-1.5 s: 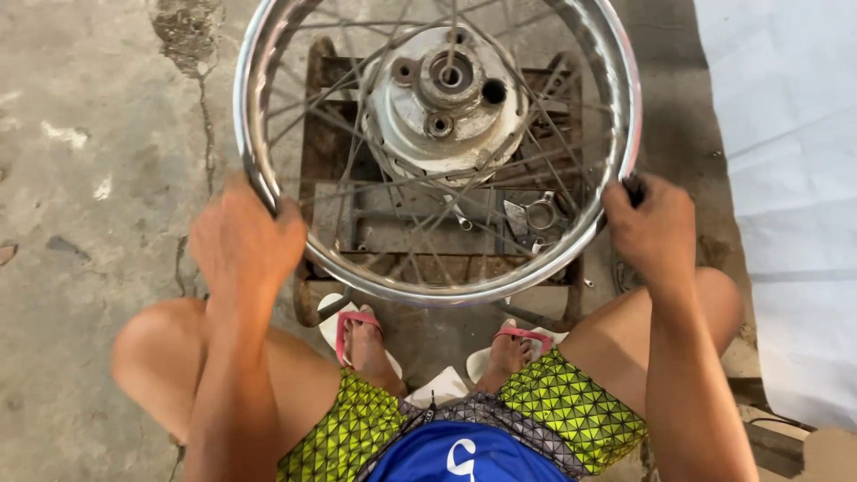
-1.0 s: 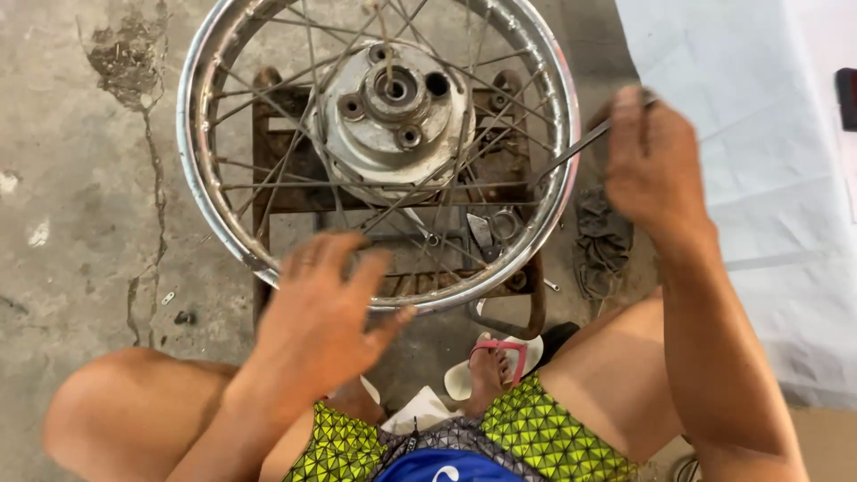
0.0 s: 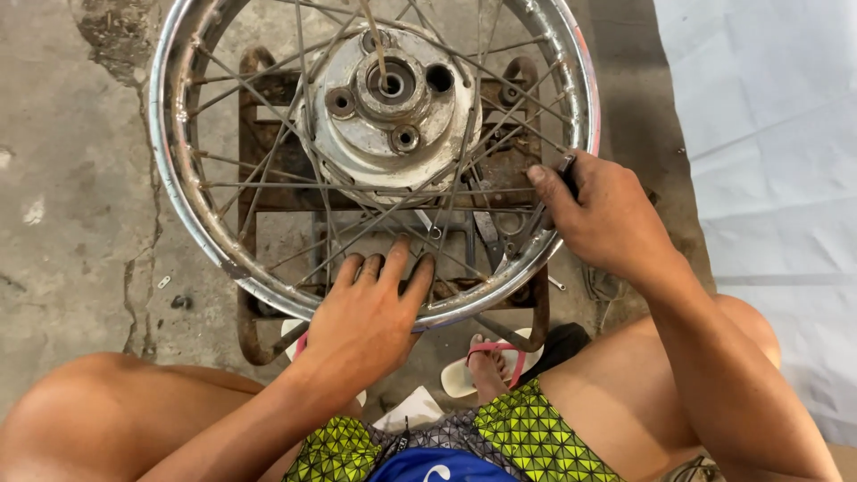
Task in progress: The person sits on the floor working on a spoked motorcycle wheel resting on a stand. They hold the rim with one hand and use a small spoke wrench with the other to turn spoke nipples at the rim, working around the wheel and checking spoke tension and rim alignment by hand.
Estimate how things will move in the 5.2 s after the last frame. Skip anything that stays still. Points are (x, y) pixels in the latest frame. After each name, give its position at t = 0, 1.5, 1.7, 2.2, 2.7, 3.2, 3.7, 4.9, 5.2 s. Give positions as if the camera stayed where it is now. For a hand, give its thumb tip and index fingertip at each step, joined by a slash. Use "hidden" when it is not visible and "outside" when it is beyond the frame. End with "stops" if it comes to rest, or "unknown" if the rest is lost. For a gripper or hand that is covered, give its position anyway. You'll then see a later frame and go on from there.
dark metal spoke wrench: (546, 201) (567, 215) (566, 213) (539, 236) (476, 278) (553, 211) (563, 215) (555, 256) (553, 268)
left hand: (414, 318)/(426, 258) (430, 341)/(416, 248) (396, 350)/(395, 254) (366, 317)/(343, 226) (368, 321)/(342, 228) (376, 319)/(339, 227) (377, 319)/(341, 226) (361, 307)/(341, 227) (363, 318)/(341, 227)
right hand: (545, 173)/(554, 201) (573, 193)/(589, 199) (571, 191)/(599, 186) (537, 214)/(566, 211) (457, 265)/(478, 266) (593, 171)/(583, 189) (591, 170)/(587, 199) (446, 322)/(457, 302) (580, 266)/(565, 263)

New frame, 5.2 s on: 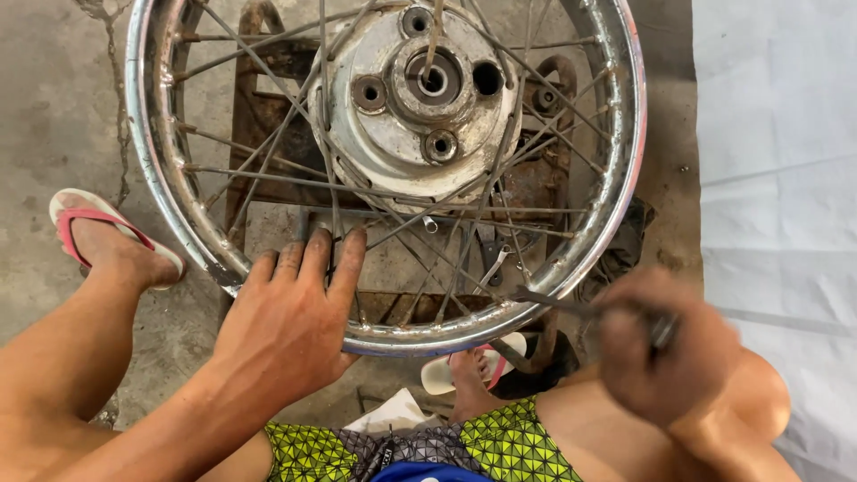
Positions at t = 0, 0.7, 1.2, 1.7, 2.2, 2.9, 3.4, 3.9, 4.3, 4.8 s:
dark metal spoke wrench: (589, 311) (596, 247) (592, 242) (590, 246) (489, 326) (625, 230) (593, 245) (592, 254) (537, 320) (598, 249)
left hand: (358, 326)/(345, 223) (359, 328)/(346, 223) (358, 323)/(346, 224) (350, 328)/(344, 223) (354, 315)/(350, 223) (368, 325)/(346, 225) (361, 327)/(348, 222) (357, 318)/(349, 222) (348, 324)/(344, 222) (381, 376)/(352, 213)
right hand: (621, 314)/(606, 309) (625, 210)/(627, 227) (621, 206)/(638, 206) (617, 210)/(647, 218) (487, 330)/(485, 299) (722, 199)/(676, 227) (656, 185)/(623, 227) (630, 217)/(646, 254) (525, 295)/(532, 302) (626, 213)/(618, 229)

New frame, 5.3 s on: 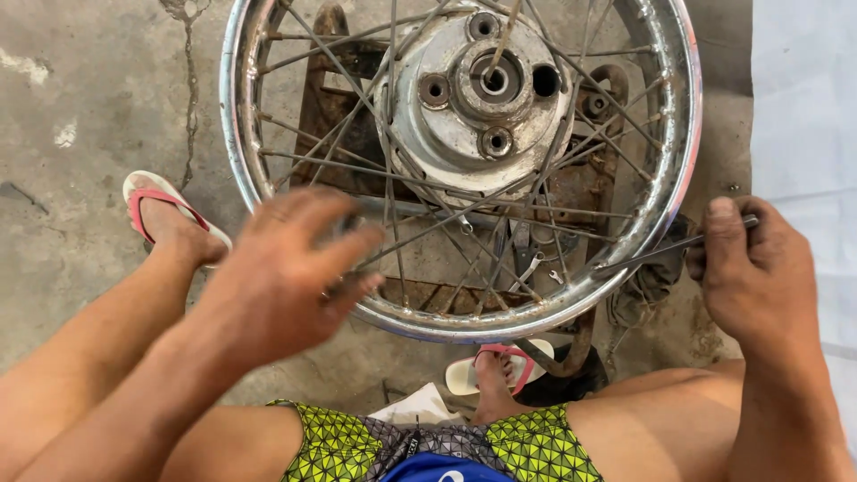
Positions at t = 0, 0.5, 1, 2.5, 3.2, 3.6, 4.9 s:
dark metal spoke wrench: (674, 245) (678, 247) (647, 252) (658, 245) (637, 245) (636, 248) (639, 257)
left hand: (370, 270)/(378, 232) (399, 335)/(401, 250) (375, 329)/(380, 247) stops
right hand: (716, 203)/(704, 232) (731, 198)/(706, 225) (686, 211)/(679, 253) (686, 218)/(675, 233) (654, 225)/(666, 203) (659, 222)/(659, 229) (677, 232)/(667, 229)

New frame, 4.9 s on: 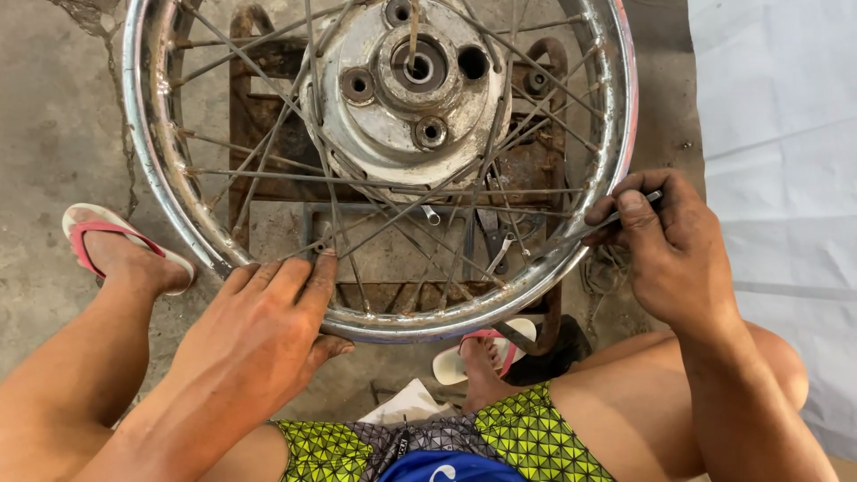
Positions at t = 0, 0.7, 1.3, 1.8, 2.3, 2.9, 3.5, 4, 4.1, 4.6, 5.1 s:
dark metal spoke wrench: (596, 228) (487, 283) (610, 220) (590, 220) (589, 222) (588, 223) (579, 240) (582, 241) (580, 230) (585, 221) (532, 270)
right hand: (629, 198)/(621, 195) (489, 282)/(488, 265) (633, 209)/(614, 212) (606, 209)/(606, 184) (474, 322)/(449, 294) (606, 210)/(625, 168) (571, 236)/(583, 200) (567, 246)/(582, 200) (602, 221)/(617, 176) (611, 208)/(624, 171) (516, 271)/(499, 256)

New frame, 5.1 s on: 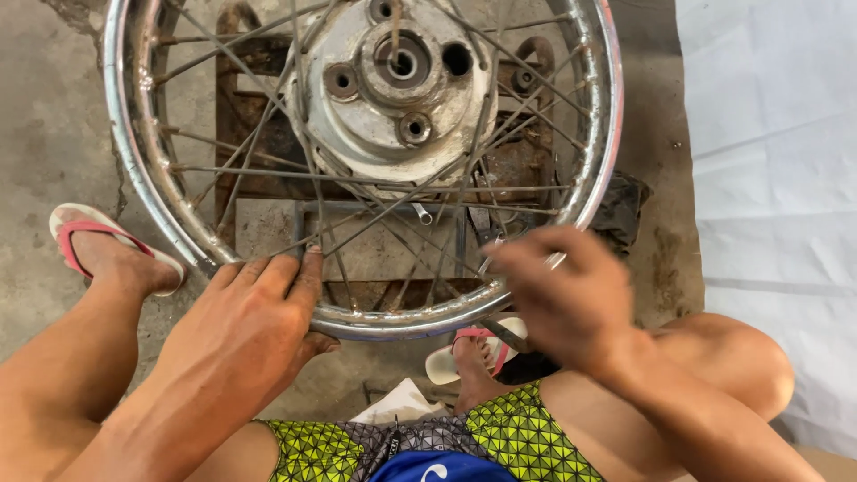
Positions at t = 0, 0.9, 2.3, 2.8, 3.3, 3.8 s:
chrome spoked motorcycle wheel: (386, 95) (392, 94) (376, 113) (375, 115) (379, 130) (373, 125)
dark metal spoke wrench: (525, 264) (626, 179) (593, 207) (612, 180) (578, 251) (589, 211)
left hand: (324, 344)/(310, 254) (321, 351)/(299, 254) (163, 247)/(142, 252) (207, 263)/(143, 315) (132, 199)/(109, 209) (173, 267)/(115, 280)
right hand: (509, 265)/(491, 250) (605, 174)/(627, 175) (577, 223)/(592, 223) (582, 180)/(605, 168) (549, 262)/(577, 277) (570, 221)/(581, 214)

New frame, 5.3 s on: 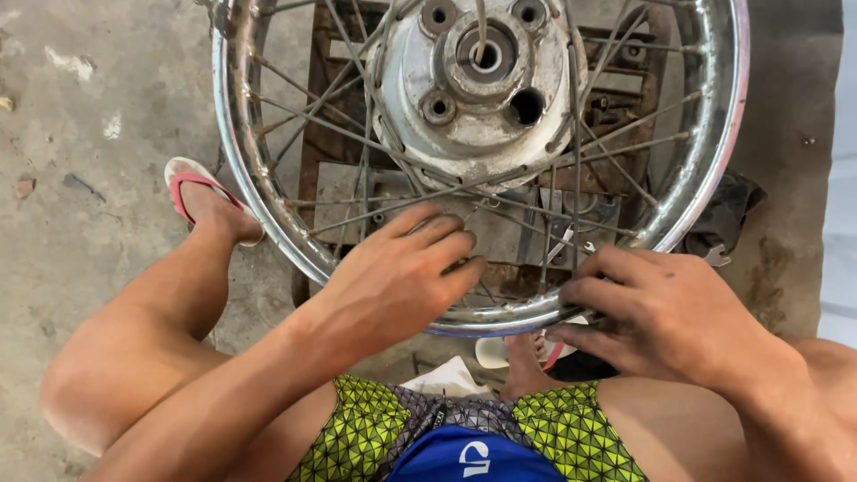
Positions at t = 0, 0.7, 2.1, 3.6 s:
chrome spoked motorcycle wheel: (478, 83) (465, 90) (402, 70) (436, 69)
dark metal spoke wrench: (589, 316) (583, 305) (639, 166) (697, 328)
left hand: (454, 282)/(467, 263) (464, 279)/(478, 272) (439, 327)/(462, 268) (442, 279)/(443, 270)
right hand: (571, 333)/(571, 299) (567, 318)/(576, 291) (635, 175)/(626, 165) (628, 353)/(608, 314)

